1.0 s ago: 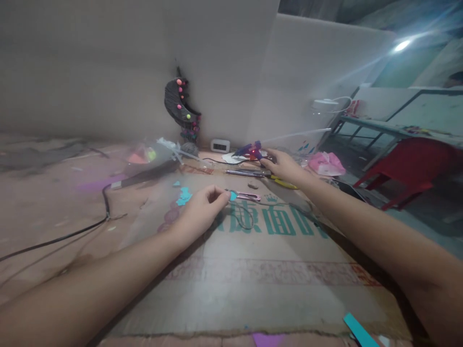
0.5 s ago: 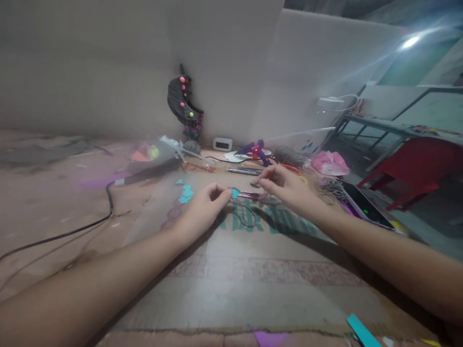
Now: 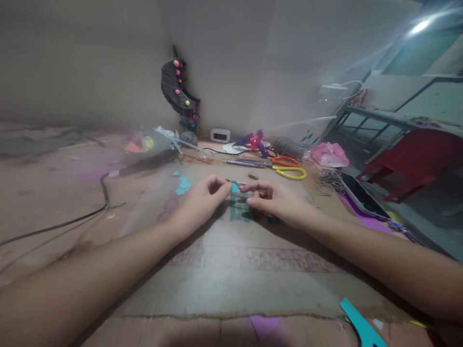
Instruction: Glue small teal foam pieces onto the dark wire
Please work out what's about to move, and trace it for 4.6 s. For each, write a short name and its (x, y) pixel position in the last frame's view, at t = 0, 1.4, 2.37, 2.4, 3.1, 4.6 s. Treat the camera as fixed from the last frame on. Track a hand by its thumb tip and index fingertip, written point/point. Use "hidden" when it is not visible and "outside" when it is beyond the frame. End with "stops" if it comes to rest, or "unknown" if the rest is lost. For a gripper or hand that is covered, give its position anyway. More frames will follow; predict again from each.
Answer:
dark wire with teal foam piece: (235, 188) (240, 197) stops
left hand: (231, 184)/(227, 193) (238, 194)/(235, 202) stops
right hand: (244, 202)/(241, 194) (246, 190)/(248, 195) (243, 200)/(242, 197) (243, 200)/(242, 197) (247, 191)/(244, 193) (245, 195)/(247, 199)

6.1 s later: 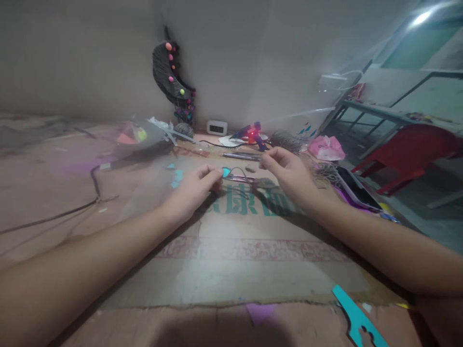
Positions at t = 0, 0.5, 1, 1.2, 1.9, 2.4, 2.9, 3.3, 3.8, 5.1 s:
dark wire with teal foam piece: (227, 173) (231, 177) (231, 176) (231, 176) (231, 179) (230, 177) (234, 183) (236, 186) stops
small metal thread snips: (242, 179) (244, 177) (265, 149) (277, 134) (266, 156) (250, 186) (251, 188) (250, 190) stops
left hand: (224, 171)/(221, 183) (229, 176)/(224, 187) (227, 175)/(223, 187) (228, 175)/(223, 187) (228, 176)/(224, 187) (227, 175)/(223, 186) (231, 181)/(226, 191) (234, 183)/(227, 192) stops
right hand: (258, 160)/(259, 165) (250, 180)/(240, 173) (267, 151)/(264, 157) (269, 144)/(272, 139) (263, 151)/(259, 159) (256, 190)/(248, 183) (254, 192)/(245, 187) (254, 192)/(244, 190) (253, 195)/(246, 195) (253, 197)/(249, 199)

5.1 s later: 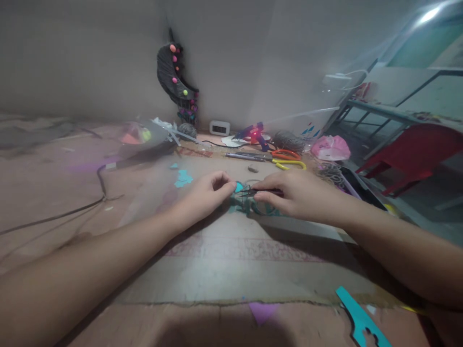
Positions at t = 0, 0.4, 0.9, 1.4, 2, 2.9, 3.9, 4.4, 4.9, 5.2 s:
small metal thread snips: (252, 192) (251, 192) (251, 192) (252, 193) (264, 156) (246, 177) stops
left hand: (238, 183)/(231, 193) (237, 184)/(231, 193) (237, 184)/(231, 193) (237, 185)/(232, 193) (237, 182)/(231, 192) (237, 184)/(233, 191) (239, 189)/(236, 196) (238, 188)/(236, 195) (241, 186)/(240, 195) (239, 184)/(236, 193)
right hand: (255, 197)/(252, 199) (252, 199)/(245, 199) (252, 198)/(246, 198) (253, 198)/(245, 199) (263, 166)/(253, 158) (246, 190)/(243, 190) (242, 194)/(243, 197) (246, 189)/(248, 195) (247, 188)/(249, 195) (248, 186)/(246, 191)

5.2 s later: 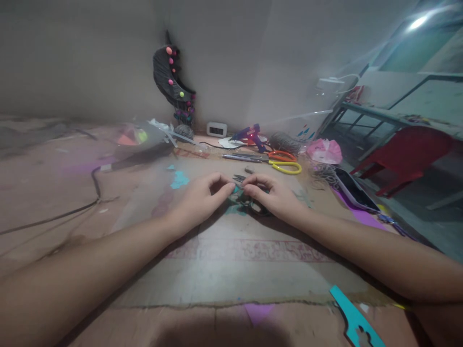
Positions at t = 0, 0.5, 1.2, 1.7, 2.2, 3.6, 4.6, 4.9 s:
dark wire with teal foam piece: (238, 189) (238, 189) (236, 184) (236, 183) (229, 176) (233, 183) (239, 189) (239, 191)
small metal thread snips: (242, 178) (242, 178) (242, 178) (248, 178) (247, 191) (245, 185) (244, 179) (244, 179)
left hand: (235, 185)/(232, 194) (236, 187)/(234, 196) (234, 184)/(228, 195) (234, 184)/(230, 193) (227, 176)/(224, 186) (232, 184)/(227, 195) (238, 188)/(235, 197) (239, 191)/(236, 198)
right hand: (244, 187)/(243, 192) (244, 188)/(242, 192) (253, 173)/(250, 172) (255, 177)/(250, 179) (249, 193)/(244, 188) (247, 190)/(241, 183) (242, 192)/(239, 191) (244, 190)/(241, 193)

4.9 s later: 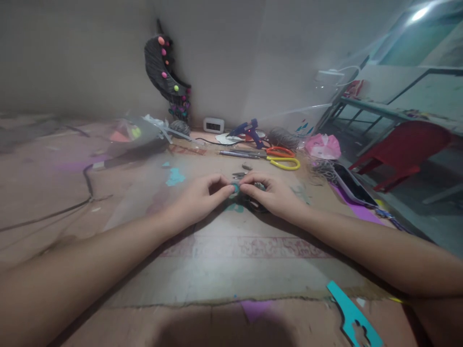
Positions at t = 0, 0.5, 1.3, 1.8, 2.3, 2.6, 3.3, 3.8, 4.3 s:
small metal thread snips: (241, 175) (241, 175) (241, 175) (241, 175) (247, 174) (249, 171) (252, 181) (249, 176) (243, 181)
left hand: (235, 188)/(233, 195) (234, 181)/(231, 192) (234, 186)/(235, 189) (230, 178)/(225, 191) stops
right hand: (241, 187)/(238, 190) (243, 182)/(242, 188) (242, 183)/(243, 188) (258, 162)/(253, 159) (250, 177)/(244, 169) (254, 171)/(248, 171) (256, 180)/(245, 172) (253, 180)/(241, 173) (250, 187)/(238, 177)

